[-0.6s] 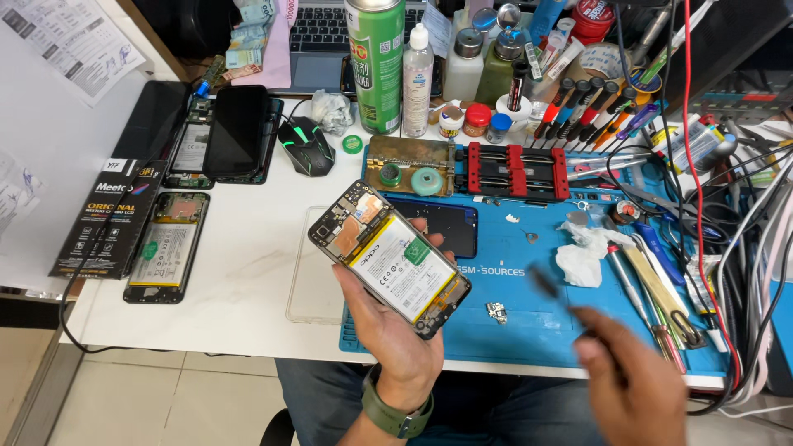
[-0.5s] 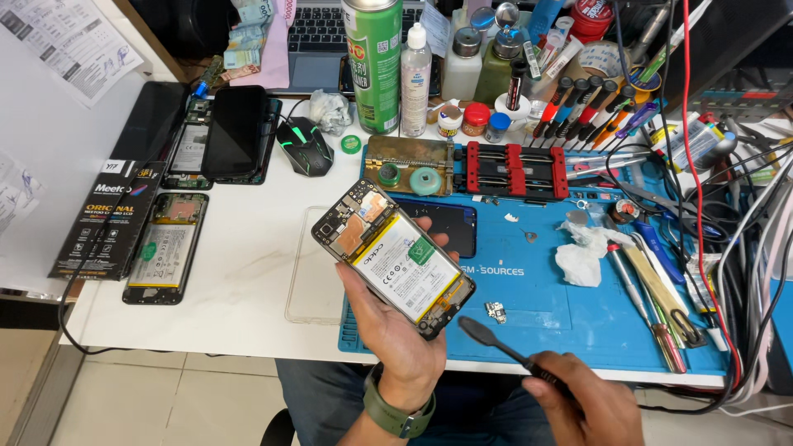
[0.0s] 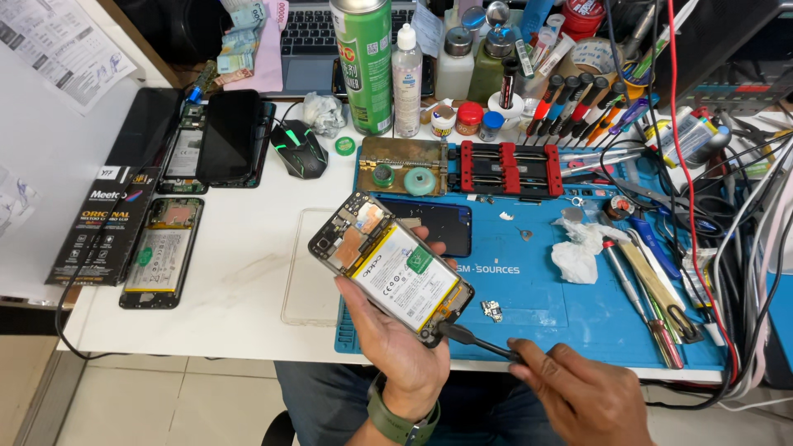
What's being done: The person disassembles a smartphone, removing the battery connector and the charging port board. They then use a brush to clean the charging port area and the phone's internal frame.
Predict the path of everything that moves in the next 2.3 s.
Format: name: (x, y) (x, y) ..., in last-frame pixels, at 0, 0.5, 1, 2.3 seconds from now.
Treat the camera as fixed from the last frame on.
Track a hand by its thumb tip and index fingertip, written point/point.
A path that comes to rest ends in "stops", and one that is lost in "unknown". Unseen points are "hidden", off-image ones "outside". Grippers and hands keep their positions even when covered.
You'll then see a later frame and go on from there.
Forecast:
opened Oppo phone with exposed battery: (390, 269) (396, 263) (389, 266) (406, 281)
black cleaning brush: (502, 352) (489, 367) (514, 340) (604, 281)
left hand: (342, 294)/(384, 232) (346, 289)/(401, 231) (338, 293)/(392, 230) (369, 290)/(389, 251)
right hand: (521, 378)/(517, 345) (504, 386)/(503, 363) (534, 370)/(531, 339) (614, 313)/(619, 284)

